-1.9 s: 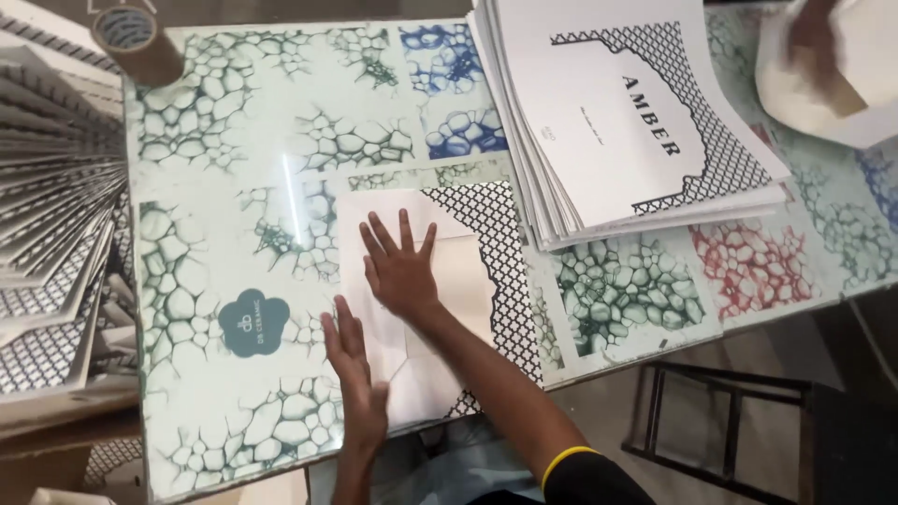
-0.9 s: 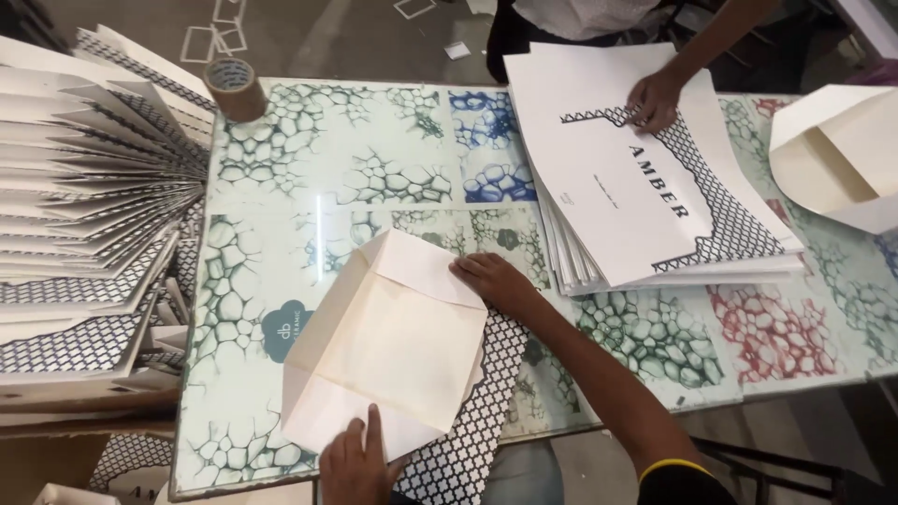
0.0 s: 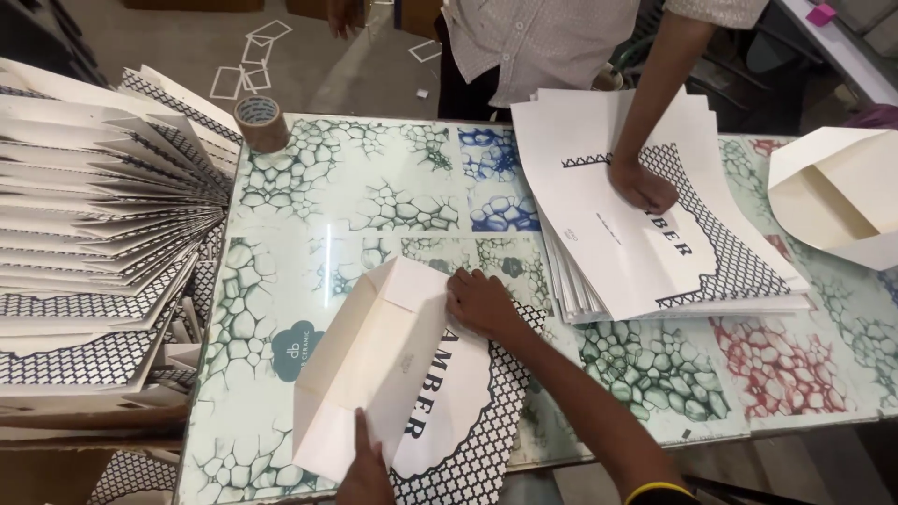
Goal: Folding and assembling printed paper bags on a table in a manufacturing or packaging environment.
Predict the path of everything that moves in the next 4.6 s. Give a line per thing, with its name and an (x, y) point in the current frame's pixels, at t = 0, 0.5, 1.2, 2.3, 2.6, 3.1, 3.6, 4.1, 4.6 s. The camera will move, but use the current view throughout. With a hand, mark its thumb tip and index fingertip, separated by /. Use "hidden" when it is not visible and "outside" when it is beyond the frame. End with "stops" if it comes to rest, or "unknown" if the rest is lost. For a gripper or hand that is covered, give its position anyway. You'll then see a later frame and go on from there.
white AMBER paper bag with folded base: (414, 382) (414, 387) (406, 361) (414, 346) (417, 347) (419, 355) outside outside outside
left hand: (384, 464)/(384, 420) (400, 454)/(381, 402) (429, 422)/(401, 384) (443, 430)/(411, 395) (451, 489)/(424, 436) outside outside outside outside
right hand: (450, 302)/(451, 291) (420, 319)/(439, 280) (392, 319)/(413, 280) (379, 358)/(389, 310) (375, 365)/(387, 312) (435, 316)/(467, 288) (378, 501)/(356, 465) (466, 423)/(465, 387) (598, 336)/(642, 284)

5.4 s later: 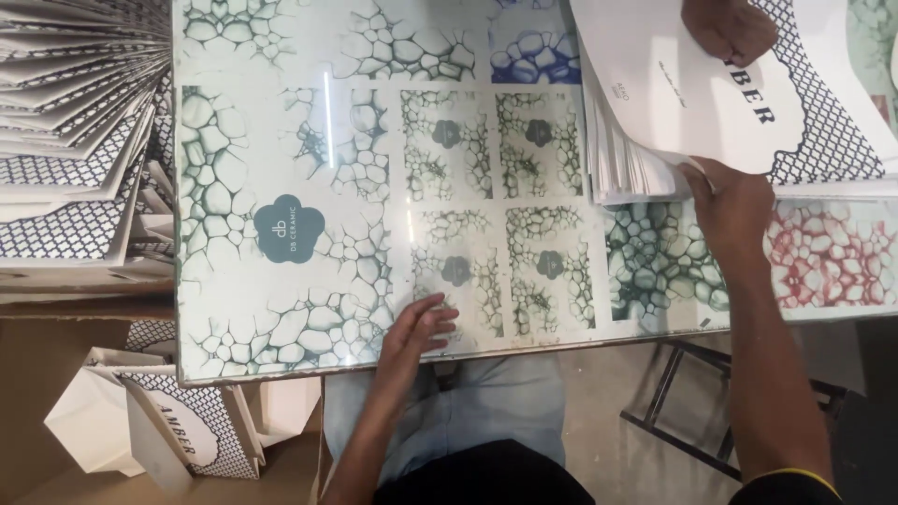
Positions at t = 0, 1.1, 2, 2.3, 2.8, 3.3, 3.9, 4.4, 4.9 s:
flat white AMBER paper bag: (730, 77) (693, 96) (407, 261) (406, 260) (375, 251) (372, 256) (384, 257) (384, 256) (387, 265)
left hand: (428, 314)/(443, 298) (408, 322)/(418, 314) (323, 352)/(319, 338) (270, 378)/(234, 396) (406, 318)/(373, 278) (406, 320)/(373, 282) (414, 324)/(380, 286) (414, 324)/(381, 285) (421, 339)/(387, 299)
right hand: (689, 173)/(696, 159) (675, 221)/(657, 201) (578, 297)/(586, 274) (557, 291)/(554, 287) outside/(866, 54) outside (551, 216)/(557, 194) (528, 237)/(551, 204) (527, 222)/(553, 191)

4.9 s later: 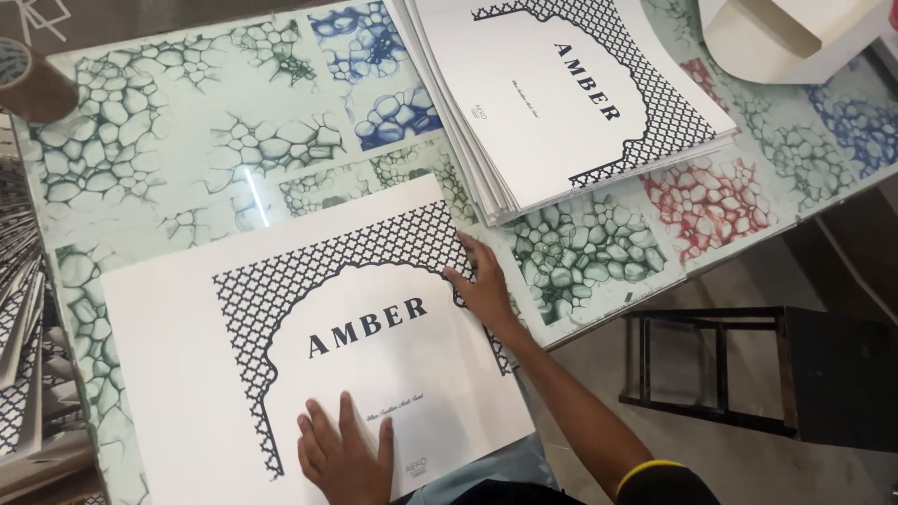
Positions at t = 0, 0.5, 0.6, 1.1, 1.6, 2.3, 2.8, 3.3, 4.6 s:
flat white AMBER paper bag: (323, 365) (327, 361) (326, 364) (325, 367) (326, 369) (330, 371) (329, 376) (332, 374) (172, 282)
left hand: (386, 418)/(341, 393) (240, 278)/(231, 223) (240, 286)/(246, 241) (265, 290)/(272, 267) (238, 335)/(237, 290) (225, 379)/(203, 325) (206, 368)/(147, 330) (231, 333)/(207, 301) unknown
right hand: (445, 271)/(457, 236) (448, 270)/(447, 238) (446, 267)/(448, 230) (388, 224)/(368, 211) (396, 268)/(383, 231) (387, 298)/(377, 242) (388, 297)/(393, 235) (414, 249)/(443, 201) (314, 256)/(253, 255)

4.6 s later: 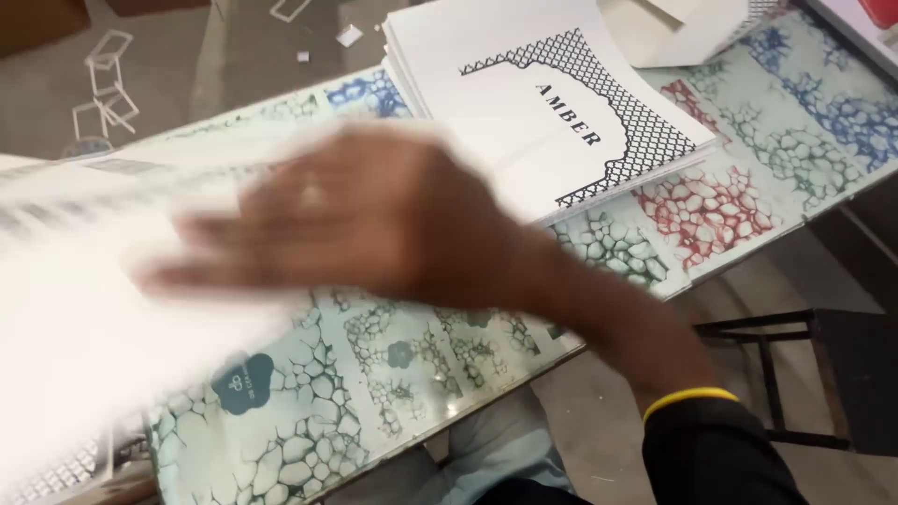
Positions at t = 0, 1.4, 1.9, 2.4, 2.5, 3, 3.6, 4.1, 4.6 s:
flat white AMBER paper bag: (154, 267) (298, 316) (223, 314) (138, 262) (170, 248) (236, 224) (351, 205) (363, 206) (373, 237)
right hand: (262, 250)/(209, 246) (371, 475)/(311, 425) (383, 430)/(312, 362) (270, 359)/(292, 265) (299, 352)/(341, 243) (294, 329)/(355, 203) (392, 312)/(402, 263) (408, 336)/(425, 288) (480, 473)/(506, 441)

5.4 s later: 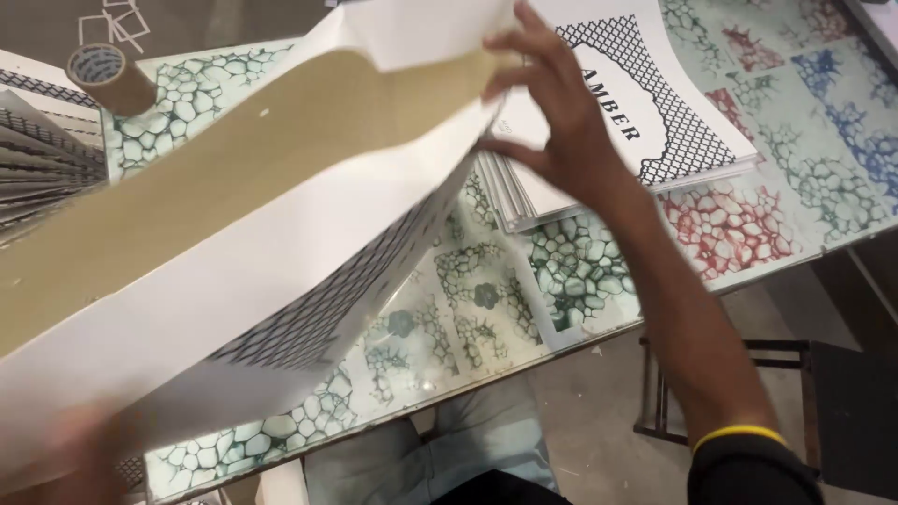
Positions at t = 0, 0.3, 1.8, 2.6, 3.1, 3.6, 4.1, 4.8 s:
flat white AMBER paper bag: (267, 245) (241, 256) (430, 229) (311, 319) (373, 351) (386, 342) (379, 336) (368, 337)
left hand: (424, 307)/(405, 269) (434, 360)/(408, 287) (304, 495)/(279, 455) outside/(47, 314) (189, 265)/(184, 280) (246, 262)/(237, 281) (240, 261)/(231, 282) (269, 231)/(272, 228)
right hand: (470, 140)/(492, 87) (376, 174)/(367, 96) (498, 325)/(515, 253) (476, 118)/(543, 133) (435, 200)/(451, 201) (442, 203)/(451, 197) (441, 200)/(453, 191) (448, 198)/(456, 199)

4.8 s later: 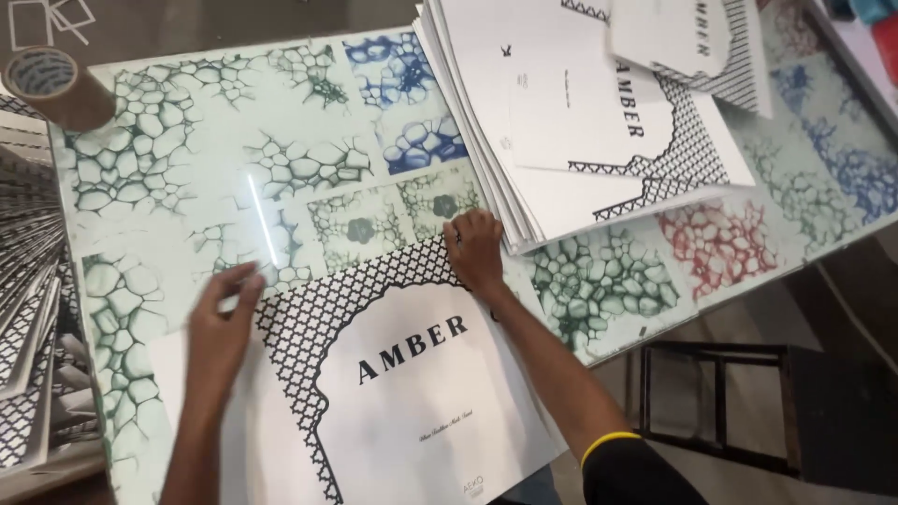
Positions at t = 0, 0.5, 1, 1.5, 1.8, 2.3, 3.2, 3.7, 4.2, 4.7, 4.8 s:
flat white AMBER paper bag: (365, 386) (359, 379) (362, 377) (364, 381) (383, 389) (382, 378) (379, 374) (364, 386) (409, 383) (403, 376) (383, 378)
left hand: (256, 278)/(255, 267) (147, 311)/(163, 351) (160, 330)/(145, 371) (156, 319)/(150, 364) (165, 319)/(149, 336) (259, 309)/(230, 274) (275, 379)/(222, 345) (312, 440)/(207, 449) (367, 446)/(230, 386) (249, 410)/(235, 378) (237, 406)/(220, 387)
right hand: (445, 228)/(453, 227) (446, 221)/(453, 222) (442, 221)/(452, 226) (448, 221)/(456, 214) (440, 214)/(448, 212) (406, 235)/(426, 186) (406, 230)/(424, 195) (248, 324)/(274, 311) (217, 305)/(255, 304) (236, 305)/(219, 250) (306, 306)/(292, 254)

